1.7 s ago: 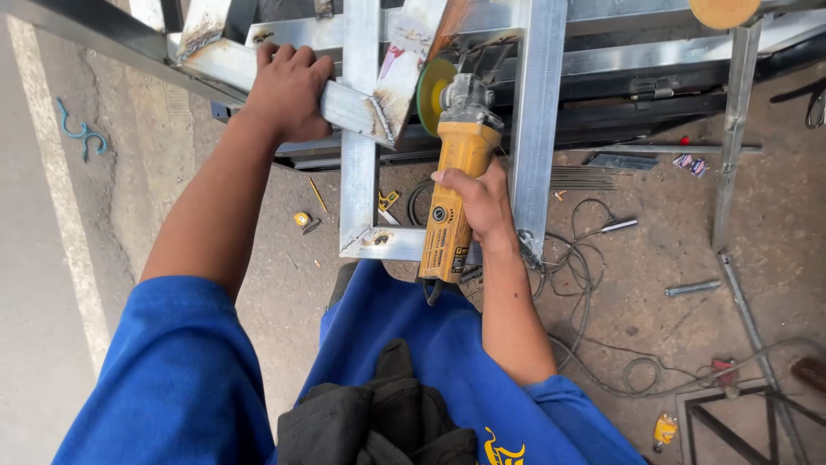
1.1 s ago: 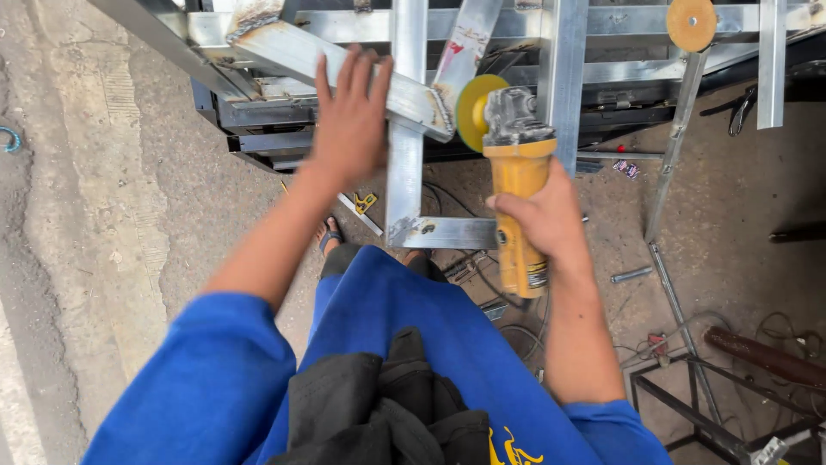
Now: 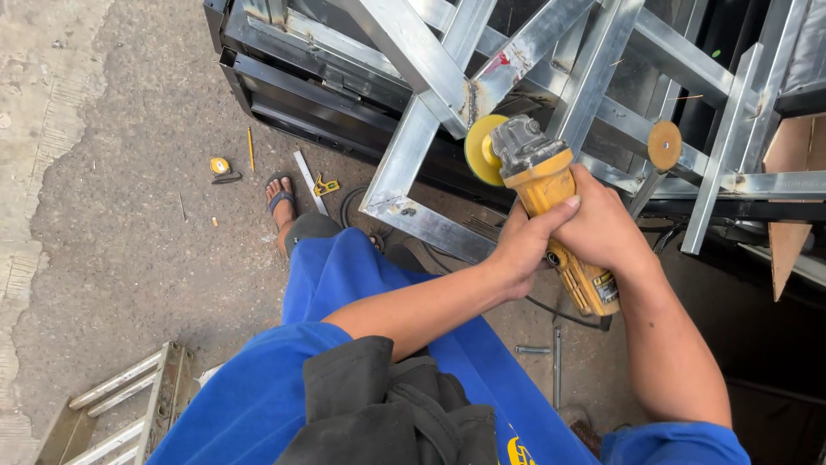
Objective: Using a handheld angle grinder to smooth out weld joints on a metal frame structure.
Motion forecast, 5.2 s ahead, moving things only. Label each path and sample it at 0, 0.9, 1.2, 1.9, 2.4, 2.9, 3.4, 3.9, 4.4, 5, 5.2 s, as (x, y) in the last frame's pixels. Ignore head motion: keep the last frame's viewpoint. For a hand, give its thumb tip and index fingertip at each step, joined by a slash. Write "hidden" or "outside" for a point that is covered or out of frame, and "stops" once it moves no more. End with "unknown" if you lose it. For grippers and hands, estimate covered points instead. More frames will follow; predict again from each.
yellow angle grinder: (549, 200) (510, 167) (511, 165) (502, 155) (509, 145) (522, 139) (521, 140) (525, 139) stops
left hand: (580, 190)/(557, 190) (538, 155)/(526, 188) (533, 157)/(535, 185) (523, 140)/(522, 179) (534, 136)/(540, 173) (556, 107)/(535, 165) (540, 140)/(537, 168) (546, 132)/(546, 171) (554, 124)/(555, 171) (547, 136)/(549, 173) (545, 133)/(546, 166)
right hand: (547, 210)/(550, 181) (503, 146)/(516, 157) (502, 163)/(518, 165) (488, 149)/(511, 152) (501, 139)/(516, 147) (500, 128)/(539, 135) (510, 137)/(525, 136) (515, 132)/(532, 137) (518, 122)/(537, 136) stops

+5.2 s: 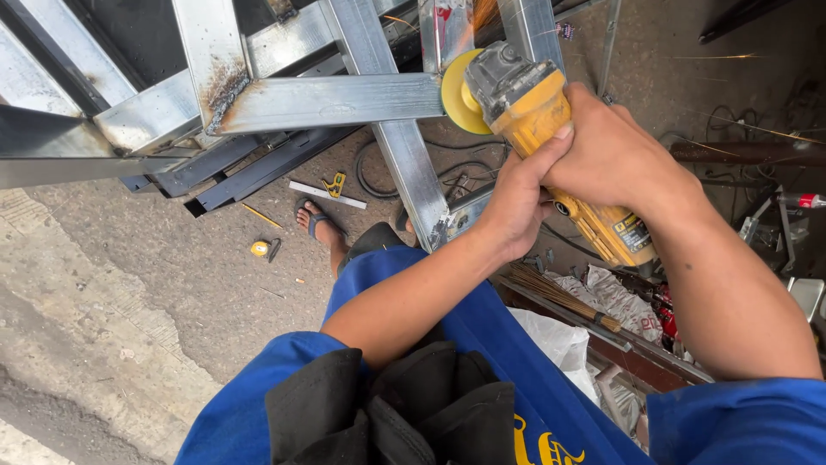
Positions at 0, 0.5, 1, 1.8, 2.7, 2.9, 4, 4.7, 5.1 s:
yellow angle grinder: (545, 136) (556, 141) (549, 131) (547, 120) (563, 126) (552, 119) (559, 118) (586, 157) (525, 138)
angled welded steel tube frame piece: (336, 101) (336, 101) (336, 101) (336, 101) (336, 101) (336, 101) (336, 101) (353, 84) (237, 90)
left hand: (566, 132)/(573, 129) (577, 140)/(589, 142) (570, 130)/(578, 133) (565, 122)/(576, 126) (585, 123)/(595, 127) (575, 117)/(581, 123) (580, 112)/(586, 122) (341, 120)/(337, 56) (231, 122)/(225, 70)
right hand: (544, 157)/(553, 128) (553, 164)/(566, 136) (553, 155)/(564, 130) (552, 148)/(563, 112) (561, 145)/(578, 119) (563, 146)/(572, 116) (569, 138)/(579, 117) (568, 191)/(595, 151) (516, 182)/(535, 108)

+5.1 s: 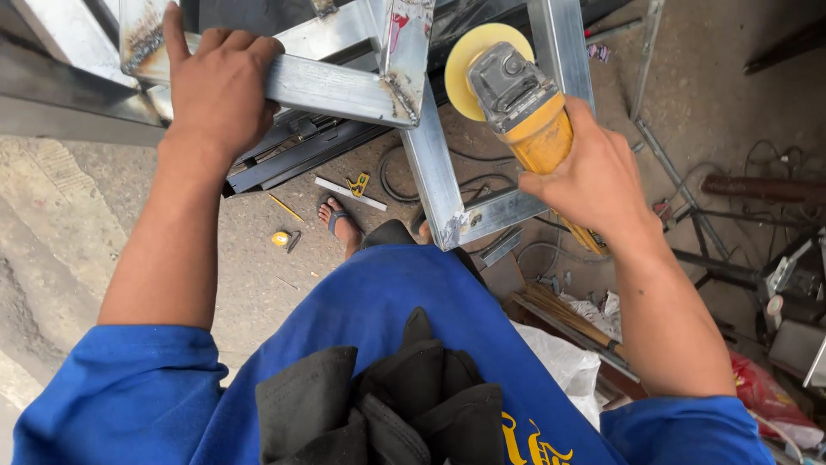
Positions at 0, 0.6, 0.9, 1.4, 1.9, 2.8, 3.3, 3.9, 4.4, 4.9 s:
yellow angle grinder: (539, 139) (466, 112) (464, 109) (453, 106) (444, 95) (424, 85) (419, 94) (448, 64) (535, 78) (544, 98)
angled welded steel tube frame piece: (277, 78) (280, 82) (280, 82) (280, 82) (280, 82) (280, 82) (280, 82) (246, 67) (337, 96) (369, 96)
left hand: (269, 107)/(269, 59) (378, 186)/(373, 171) (487, 153)/(470, 126) (487, 93)/(479, 62) (475, 83)/(468, 51) (454, 71)/(449, 36) (451, 86)/(446, 42) (223, 68)/(227, 65) (367, 96)/(347, 109) (322, 112)/(317, 115)
right hand: (527, 180)/(552, 112) (467, 161)/(471, 79) (472, 150)/(458, 75) (465, 130)/(452, 74) (457, 115)/(441, 61) (433, 103)/(427, 57) (435, 109)/(415, 61) (448, 121)/(453, 36) (536, 129)/(540, 51) (555, 139)/(535, 65)

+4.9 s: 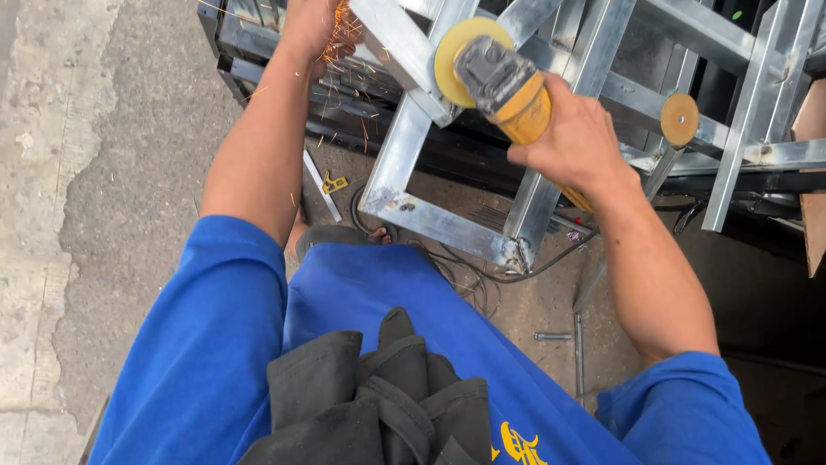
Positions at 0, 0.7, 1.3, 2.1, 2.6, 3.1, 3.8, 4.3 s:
yellow angle grinder: (521, 111) (533, 169) (476, 172) (474, 161) (479, 145) (477, 123) (467, 121) (498, 132)
angled welded steel tube frame piece: (394, 36) (373, 10) outside outside outside outside outside outside
right hand: (509, 151)/(530, 80) (511, 194)/(536, 159) (446, 183)/(489, 164) (442, 172)/(485, 159) (446, 158)/(493, 148) (446, 132)/(495, 124) (425, 119)/(491, 128) (464, 137)/(511, 132)

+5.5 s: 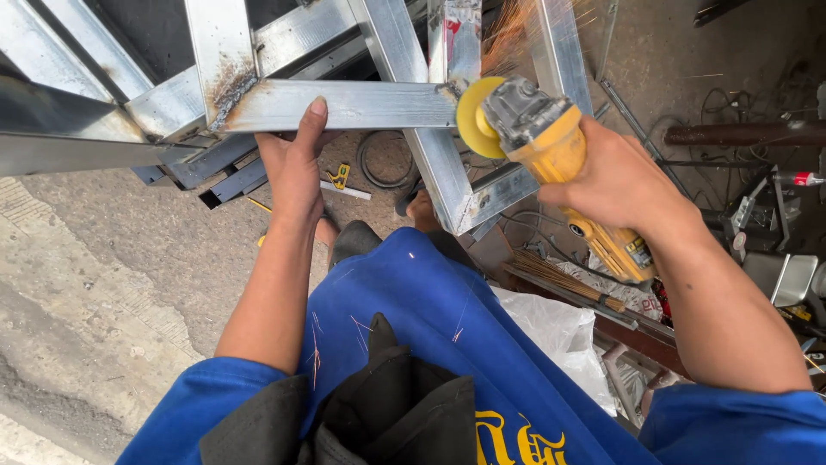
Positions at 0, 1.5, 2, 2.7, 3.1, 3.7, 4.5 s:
yellow angle grinder: (558, 161) (555, 151) (553, 152) (553, 144) (555, 132) (563, 141) (570, 136)
left hand: (318, 105)/(287, 93) (317, 106)/(291, 97) (316, 105)/(300, 113) (554, 168)/(575, 157) (558, 135)/(573, 138) (567, 141)/(584, 144) (577, 134)/(604, 141)
right hand: (546, 198)/(560, 146) (552, 195)/(563, 149) (551, 198)/(562, 152) (555, 162)/(563, 133) (553, 154)/(563, 125) (558, 166)/(570, 135) (567, 160)/(578, 131)

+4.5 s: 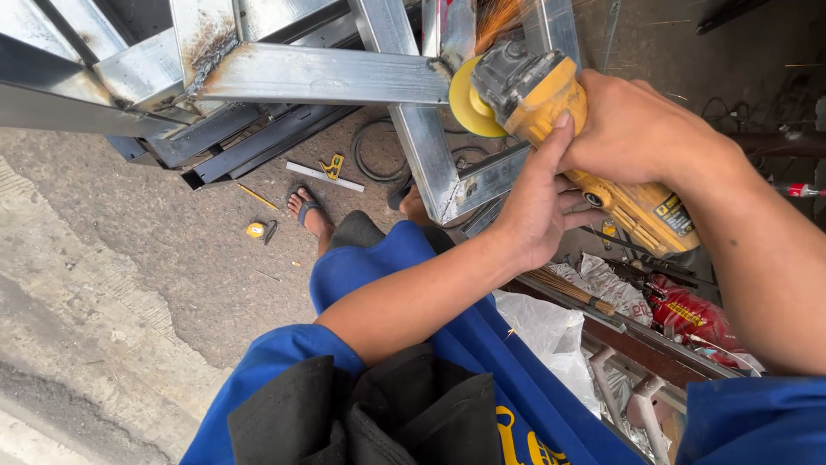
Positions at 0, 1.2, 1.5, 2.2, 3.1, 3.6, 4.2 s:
yellow angle grinder: (559, 123) (558, 116) (551, 104) (550, 107) (550, 100) (580, 121) (556, 163)
left hand: (565, 118)/(595, 131) (566, 111)/(588, 130) (556, 109)/(583, 128) (548, 107)/(573, 125) (577, 106)/(572, 113) (610, 128)/(577, 112) (581, 154)/(574, 134)
right hand: (555, 147)/(569, 119) (560, 138)/(574, 118) (545, 136)/(563, 107) (547, 133)/(562, 107) (554, 126)/(569, 80) (579, 145)/(581, 109) (557, 175)/(554, 144)

